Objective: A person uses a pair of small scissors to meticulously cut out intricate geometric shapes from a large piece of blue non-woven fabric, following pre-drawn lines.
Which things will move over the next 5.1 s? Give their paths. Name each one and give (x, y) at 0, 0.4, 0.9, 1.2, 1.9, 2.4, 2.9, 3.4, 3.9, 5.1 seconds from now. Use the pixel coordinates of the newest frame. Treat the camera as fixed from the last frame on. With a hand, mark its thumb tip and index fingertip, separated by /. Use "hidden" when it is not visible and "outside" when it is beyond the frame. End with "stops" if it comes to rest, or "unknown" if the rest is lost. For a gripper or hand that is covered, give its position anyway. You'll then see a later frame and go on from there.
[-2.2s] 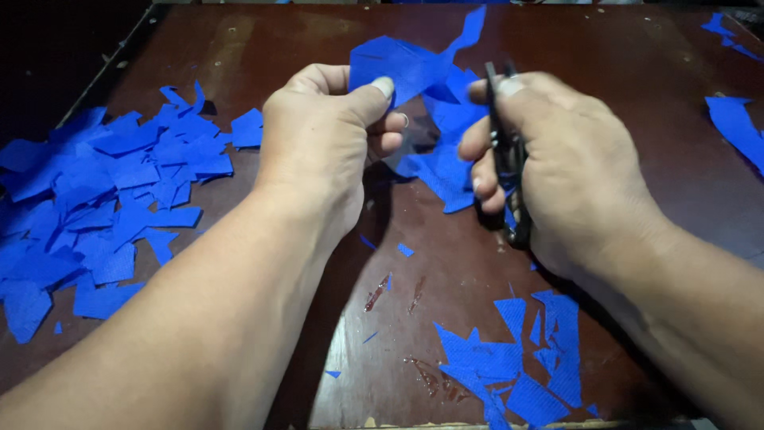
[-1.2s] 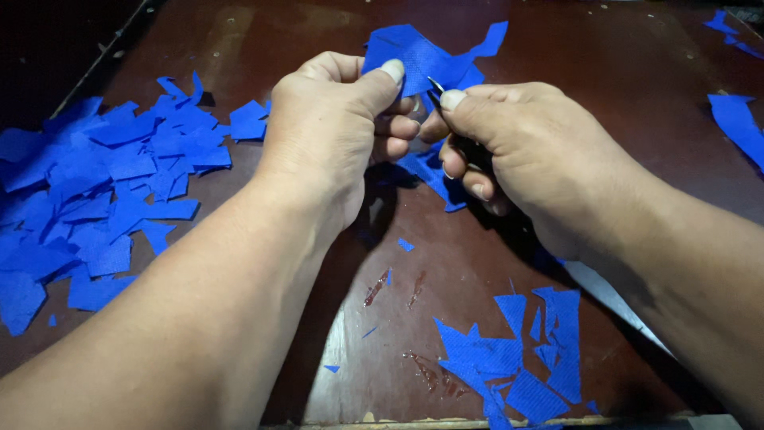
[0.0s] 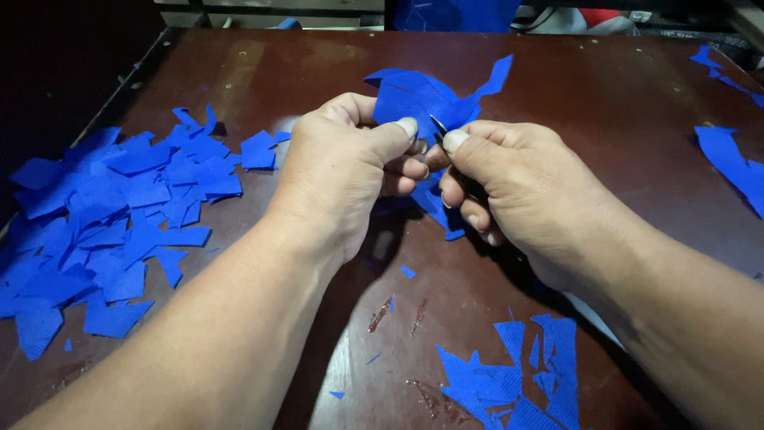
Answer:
small blue fabric piece: (414, 99) (417, 100) (417, 103) (406, 99) (424, 106) stops
left hand: (414, 125)/(404, 118) (418, 125)/(404, 123) (423, 128)/(404, 129) (407, 115)/(395, 118) (409, 112)/(388, 133) (414, 120)/(395, 133) (416, 120)/(397, 129) (415, 133)/(396, 132) (406, 139)/(391, 137) (408, 136)/(391, 135)
right hand: (448, 137)/(427, 165) (445, 141)/(428, 165) (442, 138)/(437, 166) (452, 139)/(434, 165) (446, 141)/(427, 175) (440, 147)/(426, 176) (440, 148)/(427, 174) (443, 145)/(429, 168) (440, 156)/(428, 181) (441, 148)/(430, 175)

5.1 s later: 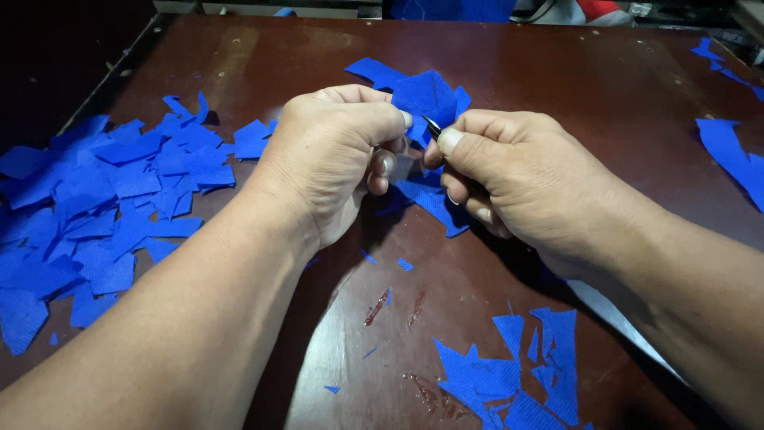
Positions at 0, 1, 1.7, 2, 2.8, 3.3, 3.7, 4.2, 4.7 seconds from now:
small black scissors: (468, 182) (471, 172) (475, 177) (474, 177) (474, 179) (483, 172) stops
small blue fabric piece: (424, 98) (419, 92) (428, 98) (430, 99) (432, 98) (434, 94) (441, 94) (448, 93) (451, 98)
left hand: (406, 124)/(389, 123) (411, 112)/(404, 100) (417, 108)/(402, 106) (421, 109)/(404, 109) (423, 112)/(397, 115) (440, 116)/(429, 122) (444, 106)/(421, 123) (455, 111)/(416, 131) (452, 121)/(415, 134)
right hand: (440, 138)/(428, 166) (452, 126)/(449, 171) (453, 122)/(445, 164) (450, 126)/(454, 171) (451, 129)/(443, 162) (461, 115)/(457, 161) (469, 108)/(463, 167) (469, 117)/(460, 152) (469, 114)/(464, 147)

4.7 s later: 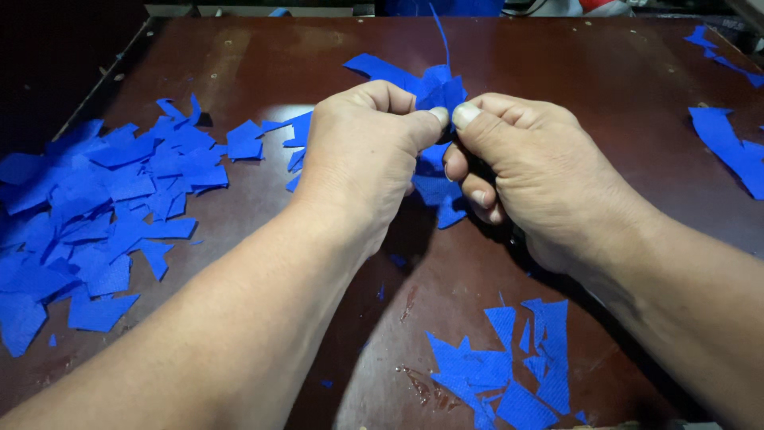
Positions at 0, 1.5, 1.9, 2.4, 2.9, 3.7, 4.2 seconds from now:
small blue fabric piece: (439, 92) (416, 94) (419, 96) (418, 95) (421, 98) (430, 96) (431, 98)
left hand: (442, 116)/(403, 129) (410, 124)/(407, 120) (418, 128)/(419, 110) (421, 109)/(417, 108) (420, 119)/(421, 109) (435, 112)/(424, 121) (438, 119)/(424, 127)
right hand: (457, 108)/(453, 141) (474, 99)/(448, 124) (456, 108)/(430, 142) (451, 110)/(432, 142) (453, 106)/(440, 143) (446, 117)/(448, 146) (446, 113)/(449, 143)

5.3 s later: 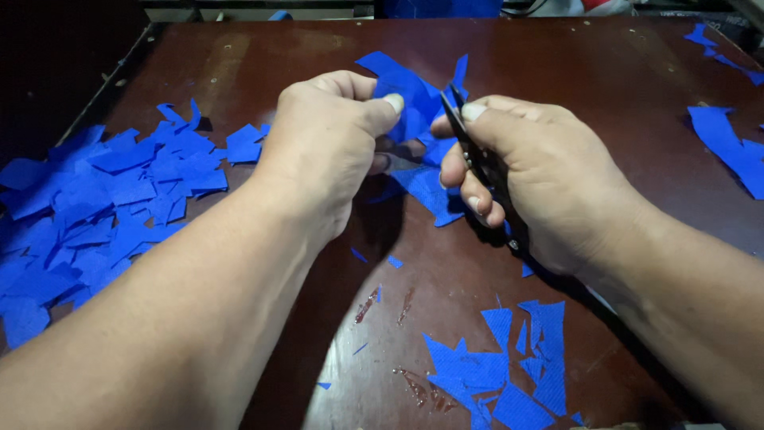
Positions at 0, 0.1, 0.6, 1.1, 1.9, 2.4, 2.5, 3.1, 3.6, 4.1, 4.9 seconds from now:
small black scissors: (480, 161) (473, 165) (468, 169) (466, 172) (471, 170) (486, 159) (483, 159) (478, 166) (469, 171) (468, 169) (474, 161)
small blue fabric piece: (411, 105) (407, 112) (407, 125) (416, 132) (419, 132) (409, 127) (407, 128) (407, 125) (403, 123) (427, 145) (416, 131)
left hand: (400, 101)/(394, 104) (404, 108)/(398, 111) (410, 111)/(394, 118) (422, 121)/(403, 122) (427, 125)/(414, 127) (403, 119)/(405, 107) (405, 113)/(396, 111) (403, 109)/(396, 105) (402, 98)/(390, 110) (434, 116)/(417, 131) (417, 109)/(405, 119)
right hand: (466, 114)/(436, 130) (453, 111)/(427, 142) (445, 124)/(423, 155) (440, 121)/(445, 171) (441, 120)/(452, 150) (467, 109)/(442, 131) (463, 114)/(439, 135) (460, 113)/(434, 142) (444, 119)/(415, 154) (444, 113)/(447, 158) (457, 104)/(440, 136)

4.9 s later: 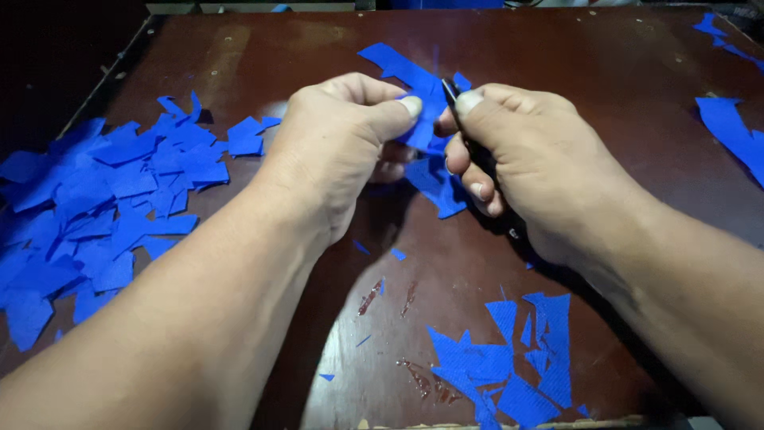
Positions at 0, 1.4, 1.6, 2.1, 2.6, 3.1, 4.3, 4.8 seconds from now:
small black scissors: (477, 152) (510, 130) (519, 132) (514, 137) (519, 143) (528, 140) (508, 146) (589, 75)
small blue fabric piece: (419, 122) (434, 121) (428, 114) (440, 117) (430, 118) (403, 96) (407, 109) (252, 140)
left hand: (420, 99)/(407, 109) (438, 133)/(422, 134) (425, 114)/(409, 124) (427, 109)/(410, 124) (418, 122)/(421, 112) (383, 104)/(382, 82) (395, 126)/(397, 116) (222, 140)/(244, 123)
right hand: (460, 94)/(442, 126) (460, 106)/(471, 119) (472, 102)/(484, 110) (464, 102)/(477, 113) (541, 48)/(473, 82) (546, 62)/(498, 85) (518, 72)/(474, 100) outside/(541, 34)

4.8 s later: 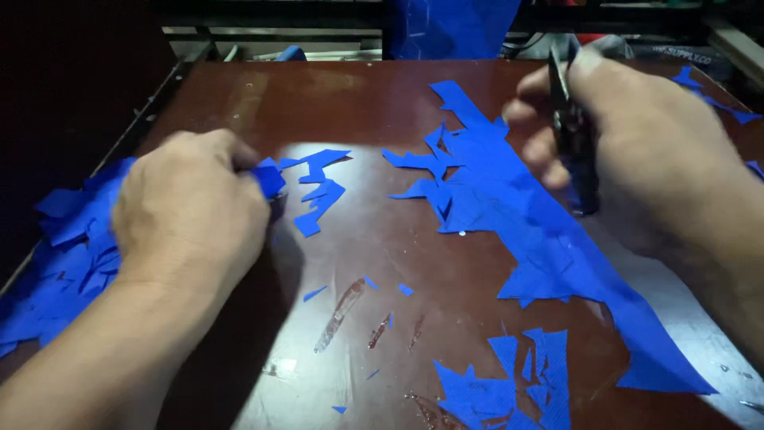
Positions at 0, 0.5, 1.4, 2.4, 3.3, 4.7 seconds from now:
small black scissors: (572, 129) (547, 173) (549, 174) (557, 169) (608, 162) (629, 87)
large blue fabric sheet: (516, 205) (515, 190) (519, 182) (521, 186) (534, 183) (501, 135)
left hand: (240, 180)/(260, 164) (495, 237)/(471, 194) (493, 233)/(469, 198) (492, 234)/(463, 197) (431, 123)/(402, 83) (392, 152)/(393, 145)
right hand: (568, 65)/(528, 92) (516, 189)/(547, 179) (522, 185)/(551, 189) (549, 185)/(566, 192) (573, 186)/(555, 146) (616, 75)/(606, 67)

